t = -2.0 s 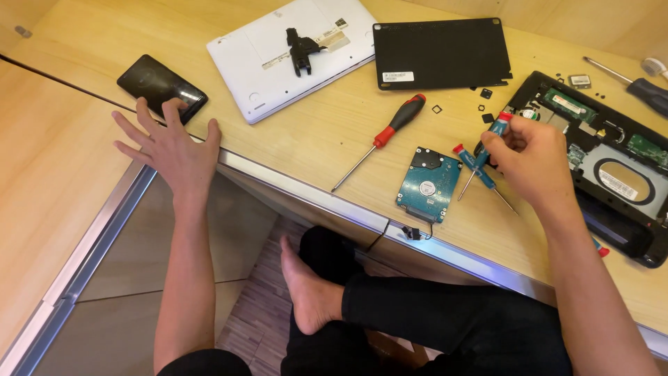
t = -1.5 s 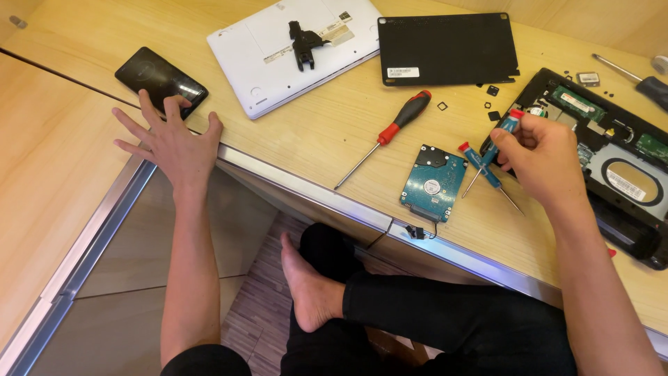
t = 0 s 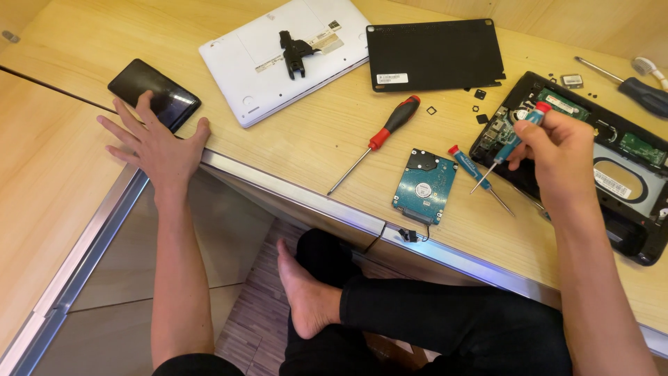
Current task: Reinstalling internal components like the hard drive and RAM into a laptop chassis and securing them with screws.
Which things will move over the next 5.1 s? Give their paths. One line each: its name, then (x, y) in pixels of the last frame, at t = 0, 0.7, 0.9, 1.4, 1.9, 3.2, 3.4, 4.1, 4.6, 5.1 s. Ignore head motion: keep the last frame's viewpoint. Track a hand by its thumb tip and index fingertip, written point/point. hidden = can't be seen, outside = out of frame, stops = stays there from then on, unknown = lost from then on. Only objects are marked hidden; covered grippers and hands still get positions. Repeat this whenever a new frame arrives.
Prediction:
small teal screwdriver with red cap: (515, 142) (531, 138) stops
left hand: (203, 126)/(149, 95) (192, 115)/(150, 101) (190, 112)/(117, 83) (187, 127)/(129, 95) (180, 125)/(150, 115) (175, 127)/(136, 124) (161, 122)/(109, 95) (180, 123)/(129, 94) (178, 122)/(126, 101) (176, 123)/(155, 102)
right hand: (517, 124)/(539, 151) (534, 119)/(533, 139) (536, 117)/(532, 137) (538, 118)/(532, 131) (541, 119)/(534, 136) (540, 119)/(534, 135) stops

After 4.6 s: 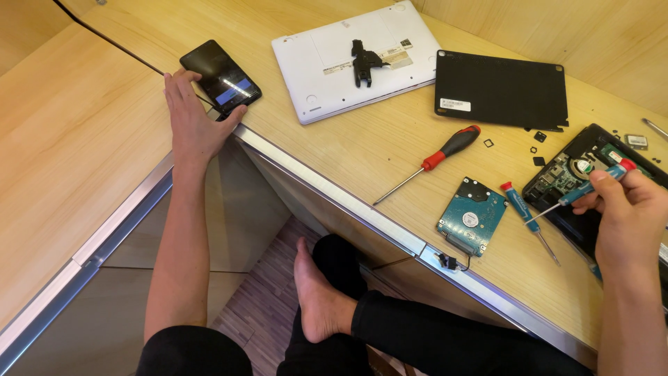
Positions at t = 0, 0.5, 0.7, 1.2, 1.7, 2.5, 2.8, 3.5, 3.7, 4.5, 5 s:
teal hard drive: (473, 216) (473, 216) (473, 216) (473, 216) (473, 216) (473, 216) (473, 216) (483, 216) (484, 214) (476, 195) (468, 188)
small teal screwdriver with red cap: (582, 190) (581, 189) (580, 190) (579, 189) (578, 188) (636, 180) (648, 197) (556, 195) (560, 202) (569, 208) (517, 225)
left hand: (242, 107)/(201, 79) (240, 107)/(227, 84) (237, 110)/(217, 105) (238, 111)/(215, 103) (237, 111)/(219, 100) (487, 175)/(504, 163) (493, 153)/(513, 160) (500, 246)/(488, 186) (487, 244)/(485, 175) (479, 227)/(467, 161) (478, 217)/(447, 159)
right hand: (596, 172)/(590, 189) (593, 172)/(590, 188) (592, 172)/(585, 183) (592, 172)/(586, 187) (589, 172)/(586, 184) (662, 181)/(636, 173) outside/(650, 190) (567, 183)/(577, 204) (565, 184)/(575, 206) (581, 205)/(596, 193) (532, 235)/(540, 227)

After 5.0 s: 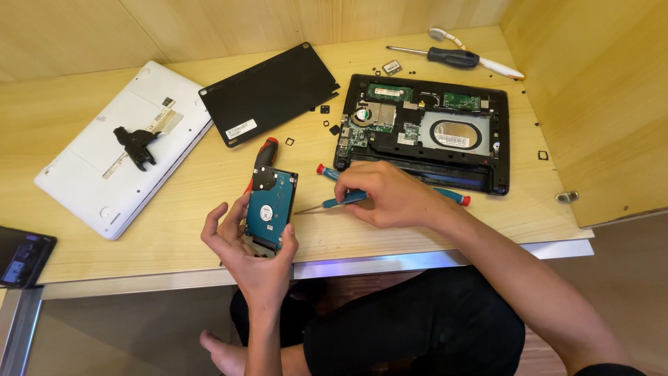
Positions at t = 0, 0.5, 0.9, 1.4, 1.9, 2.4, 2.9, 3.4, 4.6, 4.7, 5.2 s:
teal hard drive: (270, 208) (279, 208) (374, 148) (465, 110) (465, 118) (461, 124) (466, 114) (462, 116) (466, 122) stops
left hand: (294, 226)/(223, 205) (298, 230)/(234, 207) (369, 188)/(374, 104) (430, 97)/(440, 40) (390, 142)/(407, 90) (401, 145)/(408, 110) (408, 124)/(406, 122) (408, 128)/(404, 124) (408, 135)/(409, 130) (411, 136)/(408, 134) (404, 145)/(403, 134)
right hand: (347, 208)/(343, 201) (330, 214)/(326, 167) (375, 173)/(366, 113) (459, 146)/(479, 70) (463, 147)/(471, 107) (459, 150)/(463, 117) (460, 143)/(473, 113) (453, 142)/(469, 111) (457, 149)/(475, 117) (459, 151)/(475, 121) (460, 153)/(472, 124)

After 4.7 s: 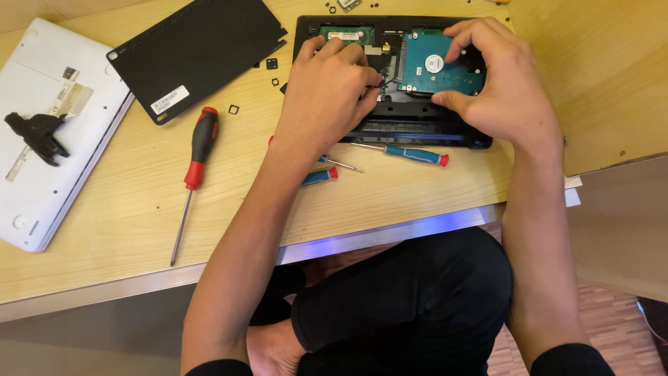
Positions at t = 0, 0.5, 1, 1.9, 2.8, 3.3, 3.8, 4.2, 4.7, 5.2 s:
teal hard drive: (440, 65) (443, 69) (440, 67) (428, 73) (424, 83) (409, 91) (409, 84) (409, 84) (430, 43) outside
open black laptop chassis: (390, 82) (390, 82) (390, 82) (390, 82) (384, 86) (367, 96) (369, 97) (363, 85) (379, 54) (441, 12)
left hand: (376, 87)/(373, 84) (369, 99)/(367, 86) (373, 104)/(375, 74) (374, 120)/(376, 81) (403, 139)/(412, 88) (396, 131)/(398, 99) (358, 93)/(362, 69) (293, 80)/(273, 72) (307, 72)/(275, 38) (329, 62)/outside
right hand: (434, 100)/(452, 60) (436, 103)/(449, 64) (433, 98)/(436, 59) (437, 96)/(421, 91) (453, 89)/(475, 64) (444, 93)/(458, 61) (454, 94)/(470, 64) (463, 86)/(476, 61) (481, 81)/(505, 48) outside

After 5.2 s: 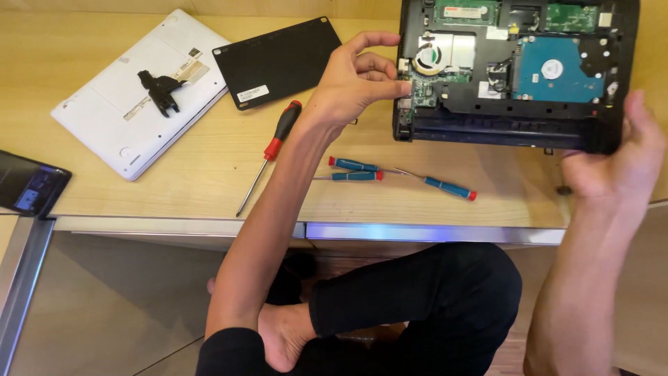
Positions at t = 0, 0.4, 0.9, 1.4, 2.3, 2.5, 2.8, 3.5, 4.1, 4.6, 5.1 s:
teal hard drive: (559, 70) (555, 113) (523, 111) (532, 177) (513, 180) (484, 172) (473, 164) stops
open black laptop chassis: (511, 68) (506, 106) (480, 108) (491, 177) (476, 179) (451, 172) (439, 165) stops
small teal screwdriver with red cap: (352, 176) (352, 176) (325, 173) (283, 163) (262, 166) (262, 164) (296, 142) (288, 149) stops
small teal screwdriver with red cap: (360, 166) (360, 166) (346, 149) (291, 146) (259, 146) (258, 144) (265, 143) (279, 142) stops
small teal screwdriver with red cap: (441, 185) (441, 185) (436, 192) (376, 152) (352, 116) (350, 115) (348, 109) stops
large red and black screwdriver: (273, 149) (273, 149) (273, 149) (273, 149) (243, 142) (244, 140) stops
left hand: (409, 89)/(400, 43) (380, 156)/(384, 123) (406, 184)/(408, 181) (353, 150)/(352, 150) (318, 124)/(317, 126) (318, 123)/(315, 125) (291, 131)/(292, 123) (224, 167)/(227, 169) (296, 174)/(295, 174) (265, 160)/(272, 153) (293, 174)/(292, 174)
right hand: (637, 89)/(609, 71) (590, 140)/(592, 122) (556, 137)/(566, 130) (574, 205)/(580, 199) (554, 203)/(553, 196) (518, 195)/(524, 184) (504, 185)/(512, 178) (501, 184)/(523, 181) (516, 89)/(508, 89) (538, 70)/(526, 74) (531, 82)/(519, 81)

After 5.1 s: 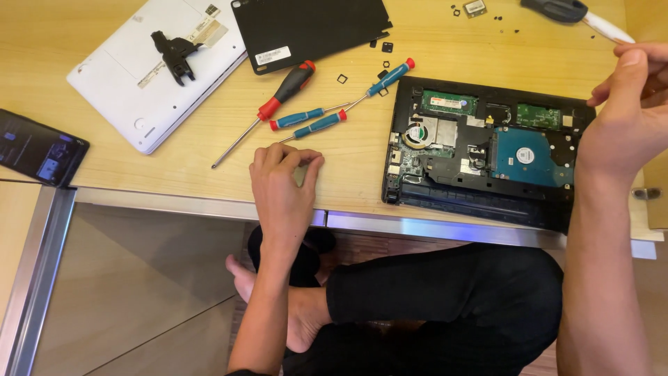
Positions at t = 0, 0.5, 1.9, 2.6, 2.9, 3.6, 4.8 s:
small teal screwdriver with red cap: (313, 127) (313, 127) (454, 47) (637, 113) (629, 125) (614, 128) (616, 122)
left hand: (320, 158)/(319, 158) (306, 158)/(316, 150) (478, 94)/(474, 87) (584, 138)/(608, 125) (579, 142)/(611, 133) (603, 149)/(596, 160) (605, 162)/(570, 148)
right hand: (640, 57)/(621, 55) (641, 58)/(623, 55) (645, 67)/(625, 71) outside outside (644, 124)/(658, 97) (599, 133)/(645, 117)

